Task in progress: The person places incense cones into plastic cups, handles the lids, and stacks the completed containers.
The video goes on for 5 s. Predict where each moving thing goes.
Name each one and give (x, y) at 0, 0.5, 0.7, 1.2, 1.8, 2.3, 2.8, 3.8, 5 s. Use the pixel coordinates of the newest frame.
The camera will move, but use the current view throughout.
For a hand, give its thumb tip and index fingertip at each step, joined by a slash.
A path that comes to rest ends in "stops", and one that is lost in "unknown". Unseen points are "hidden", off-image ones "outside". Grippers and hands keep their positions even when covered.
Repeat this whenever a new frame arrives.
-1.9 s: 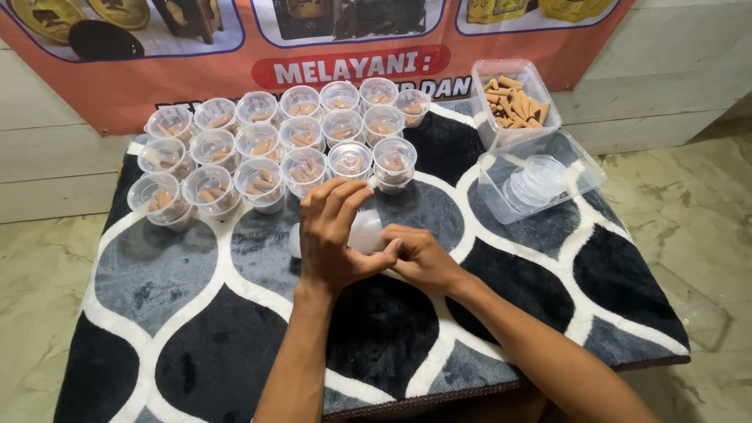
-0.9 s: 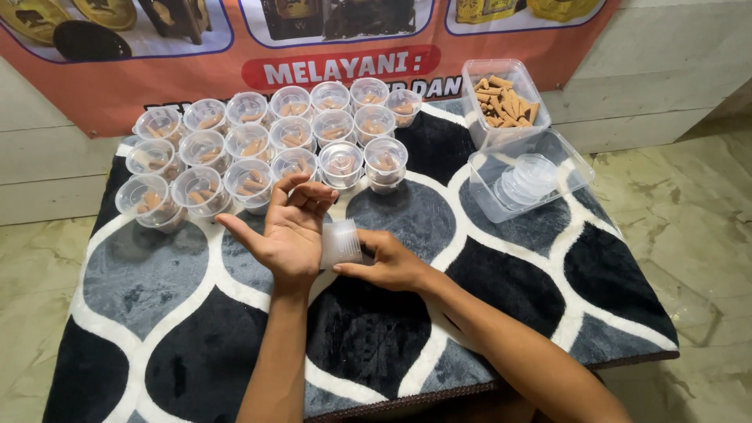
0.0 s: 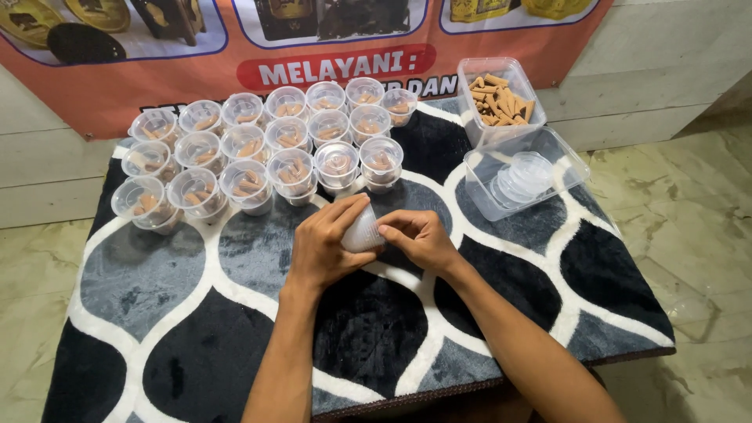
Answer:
stack of clear plastic cups: (357, 231) (358, 231) (357, 232) (344, 232) (301, 236) (286, 245) (272, 254) stops
clear plastic cup: hidden hidden hidden (393, 213) (395, 218) (391, 217) (388, 222) (377, 235) (384, 238)
left hand: (377, 252)/(367, 201) (387, 250)/(363, 203) (388, 252)/(362, 206) (376, 248)/(347, 206) (331, 251)/(305, 215) (328, 244)/(304, 202) (397, 251)/(384, 209) (390, 253)/(368, 193) (400, 264)/(386, 214)
right hand: (378, 225)/(369, 227) (380, 224)/(373, 222) (378, 226)/(372, 225) (408, 210)/(405, 217) (409, 212)/(409, 220) (403, 212)/(403, 222) (401, 214)/(402, 223) (437, 191)/(442, 191) (481, 93)/(495, 83)

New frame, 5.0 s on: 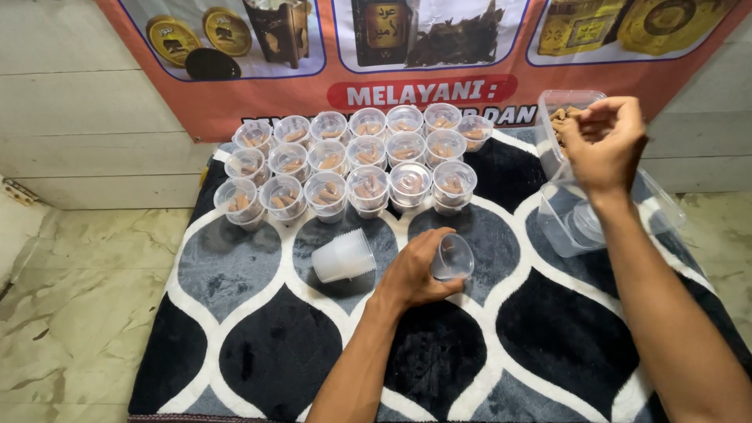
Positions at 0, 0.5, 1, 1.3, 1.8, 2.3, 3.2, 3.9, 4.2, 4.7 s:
brown incense cone: (572, 115) (505, 197) (443, 273) (444, 273) (441, 270) hidden hidden hidden hidden hidden
brown incense cone: hidden hidden hidden (573, 140) (467, 214) (440, 256) (443, 259) (444, 259) (442, 258) hidden
brown incense cone: hidden hidden hidden hidden hidden hidden hidden (573, 125) (472, 205) (440, 244)
left hand: (463, 285)/(454, 234) (466, 281)/(451, 239) (464, 281)/(453, 247) (467, 282)/(455, 249) (468, 279)/(452, 245) (468, 278)/(451, 246) (466, 281)/(454, 248) (466, 282)/(454, 248) (471, 281)/(454, 248) (459, 259)/(450, 254)
right hand: (566, 126)/(583, 116) (441, 267)/(437, 263) (581, 132)/(580, 127) (578, 146)/(575, 135) (474, 223)/(471, 197) (442, 264)/(440, 254) (596, 155)/(580, 137) (566, 126)/(570, 110) (472, 209)/(473, 193) (438, 248)/(442, 227)

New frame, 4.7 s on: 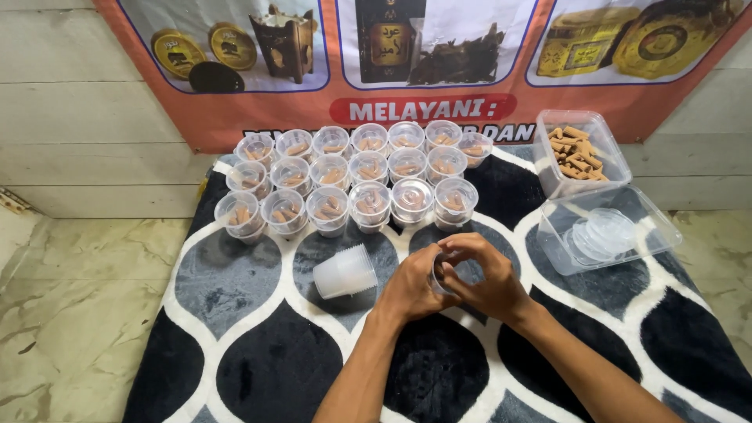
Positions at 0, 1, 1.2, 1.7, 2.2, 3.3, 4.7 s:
brown incense cone: hidden (582, 161) (584, 152) (447, 265) (445, 276) hidden hidden
brown incense cone: hidden hidden hidden hidden hidden (568, 156) (448, 279)
left hand: (461, 275)/(451, 269) (473, 307)/(456, 252) (474, 306)/(457, 250) (478, 298)/(455, 254) (475, 297)/(454, 254) (474, 304)/(453, 253) (474, 304)/(453, 253)
right hand: (440, 263)/(444, 243) (584, 171)/(581, 163) (582, 156)/(586, 154) (465, 269)/(458, 260) (485, 231)/(485, 221) (581, 161)/(567, 154) (558, 172)/(574, 161)

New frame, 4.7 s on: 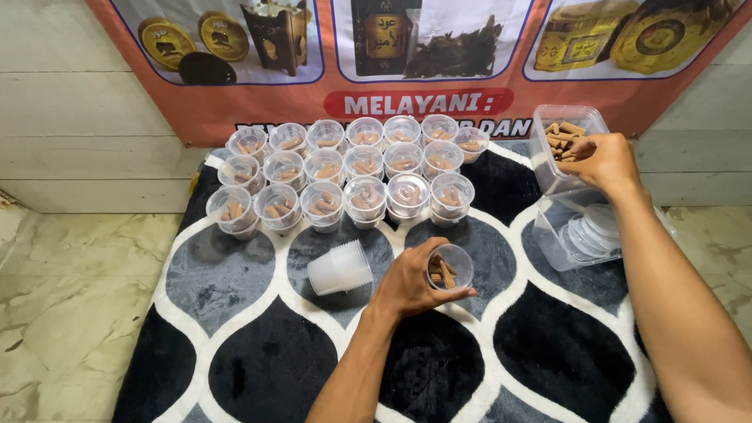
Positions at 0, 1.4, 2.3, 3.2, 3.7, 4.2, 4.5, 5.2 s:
clear plastic cup: (448, 268) (442, 258) (447, 263) (438, 254) stops
brown incense cone: (566, 159) (439, 253) (446, 261) hidden hidden hidden hidden hidden
left hand: (472, 297)/(452, 246) (468, 284)/(443, 244) (473, 290)/(449, 247) (459, 275)/(428, 228) (458, 274)/(432, 221) (462, 274)/(436, 229) (461, 275)/(432, 233) (461, 278)/(430, 232)
right hand: (556, 165)/(571, 154) (453, 257)/(456, 238) (600, 219)/(598, 216) (455, 270)/(456, 269) (454, 270)/(452, 270) (462, 260)/(463, 235) (447, 277)/(453, 231) (452, 255)/(450, 236)

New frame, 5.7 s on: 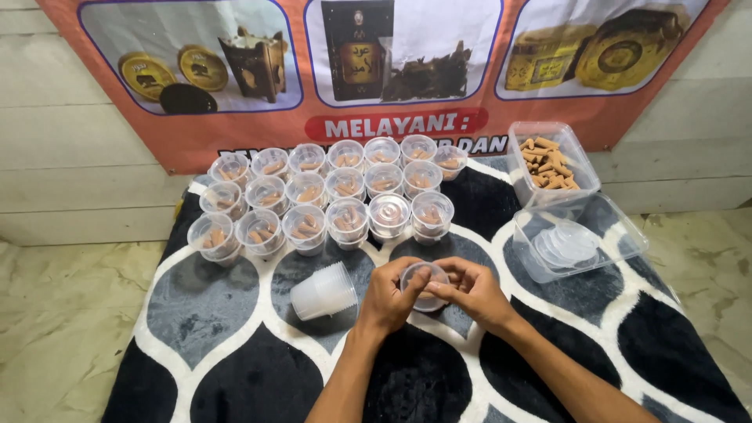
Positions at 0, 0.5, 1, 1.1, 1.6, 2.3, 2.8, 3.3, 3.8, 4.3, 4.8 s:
left hand: (429, 267)/(430, 265) (432, 266)/(426, 275) (420, 252)/(422, 267) (413, 250)/(417, 275) (433, 260)/(422, 279) (420, 253)/(414, 289) (424, 258)/(416, 280) (431, 268)/(420, 286) (427, 262)/(422, 283) (428, 267)/(419, 286) (421, 257)/(416, 286)
right hand: (429, 284)/(426, 265) (423, 289)/(417, 276) (426, 287)/(423, 286) (425, 290)/(424, 290) (422, 284)/(421, 292) (419, 295)/(426, 295) (417, 302)/(428, 304) (412, 316)/(437, 312) (412, 321)/(433, 310) (412, 318)/(436, 310) (415, 310)/(434, 305)

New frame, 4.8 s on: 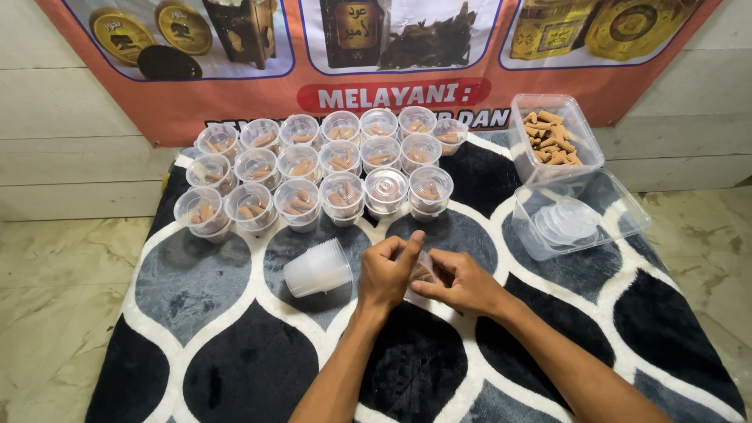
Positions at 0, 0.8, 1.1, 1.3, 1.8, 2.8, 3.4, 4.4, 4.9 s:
left hand: (420, 235)/(414, 264) (439, 254)/(419, 257) (436, 246)/(418, 260) (428, 237)/(417, 251) (435, 248)/(418, 262) (422, 243)/(413, 266) (423, 243)/(410, 267) stops
right hand: (412, 288)/(431, 284) (409, 287)/(431, 279) (412, 289)/(425, 280) (416, 293)/(423, 274) (412, 294)/(433, 286) (408, 303)/(433, 291) stops

